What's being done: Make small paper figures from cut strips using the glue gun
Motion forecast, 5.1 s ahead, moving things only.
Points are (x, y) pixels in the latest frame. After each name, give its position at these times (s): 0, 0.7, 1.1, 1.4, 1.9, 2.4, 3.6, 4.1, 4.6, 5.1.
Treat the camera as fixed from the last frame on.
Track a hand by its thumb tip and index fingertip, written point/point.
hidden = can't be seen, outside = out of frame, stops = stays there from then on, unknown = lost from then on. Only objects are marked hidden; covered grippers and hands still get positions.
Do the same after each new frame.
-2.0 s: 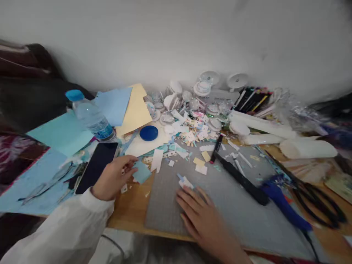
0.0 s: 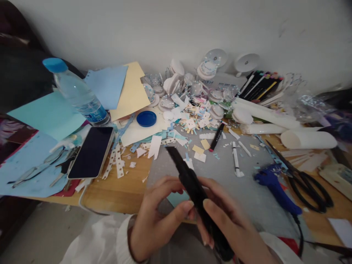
black utility knife: (199, 202) (203, 210) (194, 197) (193, 197) (196, 198) (203, 205) (247, 230) (234, 169) (237, 172) (237, 172)
left hand: (188, 203)/(191, 192) (172, 207)/(175, 187) (172, 204)/(175, 187) (173, 203)/(175, 187) (173, 202)/(174, 186) (174, 201)/(175, 186) (173, 196)/(176, 187) (177, 181)/(178, 179) (176, 180)/(177, 178) (152, 156)/(153, 156)
right hand: (206, 198)/(191, 178) (209, 222)/(199, 191) (202, 212)/(189, 185) (202, 213)/(188, 187) (209, 218)/(188, 191) (214, 224)/(193, 197) (254, 234)/(239, 201) (237, 174)/(238, 161) (234, 225)/(223, 213) (187, 219)/(176, 208)

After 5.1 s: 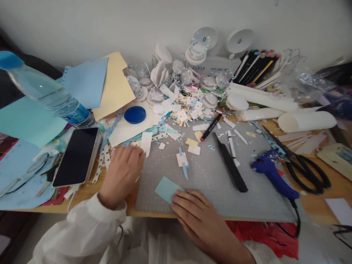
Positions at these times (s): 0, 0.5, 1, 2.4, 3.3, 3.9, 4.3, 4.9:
black utility knife: (231, 164) (231, 164) (229, 164) (195, 196) (188, 204) (219, 208) (199, 195) (197, 189)
small teal paper rectangle: (169, 191) (172, 193) (174, 196) (158, 195) (166, 192) (170, 191) (169, 189) (167, 189)
left hand: (141, 156)/(143, 155) (131, 164)/(136, 159) (171, 218)/(177, 207) (173, 228)/(181, 196) (172, 192)/(185, 178) (167, 218)/(172, 195) (164, 211)/(169, 191) (167, 215)/(171, 194)
right hand: (182, 216)/(170, 207) (234, 203)/(225, 197) (225, 174)/(235, 163) (213, 213)/(205, 198) (205, 223)/(194, 186) (207, 203)/(207, 182) (183, 187)/(184, 172) (190, 188)/(192, 172)

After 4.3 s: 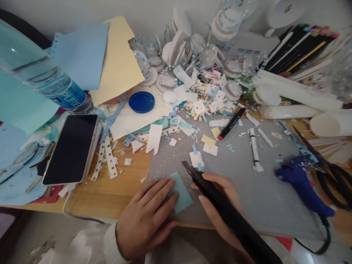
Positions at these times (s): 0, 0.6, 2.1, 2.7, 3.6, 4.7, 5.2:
black utility knife: (231, 217) (226, 206) (211, 219) (206, 215) (204, 222) (212, 254) (246, 257)
left hand: (174, 219)/(180, 196) (179, 226)/(183, 200) (177, 205)/(186, 195) (178, 204)/(185, 194) (178, 204)/(184, 195) (177, 204)/(187, 193) (180, 207)/(187, 195)
right hand: (200, 195)/(203, 178) (209, 198)/(215, 180) (202, 212)/(197, 198) (198, 212)/(191, 197) (198, 217)/(188, 202) (204, 235)/(190, 222) unknown

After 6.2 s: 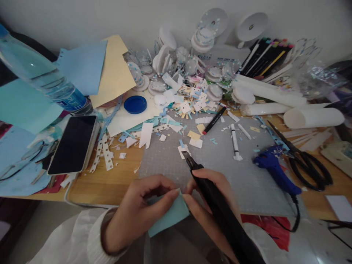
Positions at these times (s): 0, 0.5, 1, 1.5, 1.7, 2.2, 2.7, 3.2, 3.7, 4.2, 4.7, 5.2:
black utility knife: (220, 213) (224, 203) (213, 204) (206, 209) (197, 207) (227, 189) (197, 202) (192, 194) (193, 199) (192, 195) (195, 203) (198, 207)
small teal paper rectangle: (170, 215) (174, 193) (180, 187) (176, 185) (170, 184) (162, 177) (169, 176) stops
thin teal paper strip: (181, 195) (166, 176) (157, 170) hidden hidden hidden hidden hidden hidden hidden hidden hidden
left hand: (177, 190)/(178, 197) (165, 181)/(162, 182) (155, 176)/(156, 180) (120, 155)/(136, 138) (125, 168)/(135, 172) (157, 196)/(164, 185) (166, 193)/(172, 178) (167, 191)/(172, 178) (167, 191)/(171, 181) (167, 191)/(171, 181) (167, 190)/(172, 179) (167, 188)/(173, 177)
right hand: (185, 195)/(194, 174) (193, 188)/(204, 167) (190, 189)/(192, 173) (185, 188)/(180, 175) (180, 188)/(169, 178) (208, 177)/(213, 152) (185, 191)/(185, 177) (181, 185)/(175, 177) (179, 187)/(173, 188) (183, 184)/(180, 186) (185, 190)/(183, 193) (187, 197)/(180, 190)

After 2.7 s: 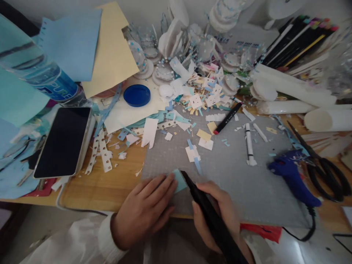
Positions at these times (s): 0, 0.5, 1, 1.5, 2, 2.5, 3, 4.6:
black utility knife: (212, 219) (203, 206) (202, 210) (203, 207) (206, 215) (209, 221) (222, 214) (248, 221)
right hand: (196, 202)/(196, 187) (189, 193)/(182, 183) (186, 194)/(179, 194) (192, 192)/(188, 194) (194, 199)/(190, 201) (196, 207)/(189, 199) (210, 206)/(209, 190) (231, 211)/(229, 199)

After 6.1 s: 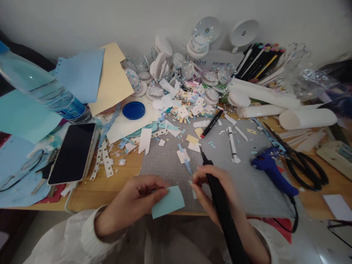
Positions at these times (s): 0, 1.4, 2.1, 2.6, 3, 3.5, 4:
black utility knife: (222, 209) (237, 210) (190, 206) (188, 206) (187, 206) (188, 209) (191, 216)
small teal paper rectangle: (168, 202) (167, 186) stops
thin teal paper strip: (193, 189) (207, 163) stops
left hand: (169, 190)/(171, 195) (163, 204)/(169, 185) (167, 201)/(169, 184) (166, 200)/(169, 186) (166, 200)/(169, 186) (165, 200)/(170, 185) (165, 200)/(170, 183)
right hand: (198, 182)/(200, 168) (223, 200)/(229, 190) (182, 198)/(173, 186) unknown

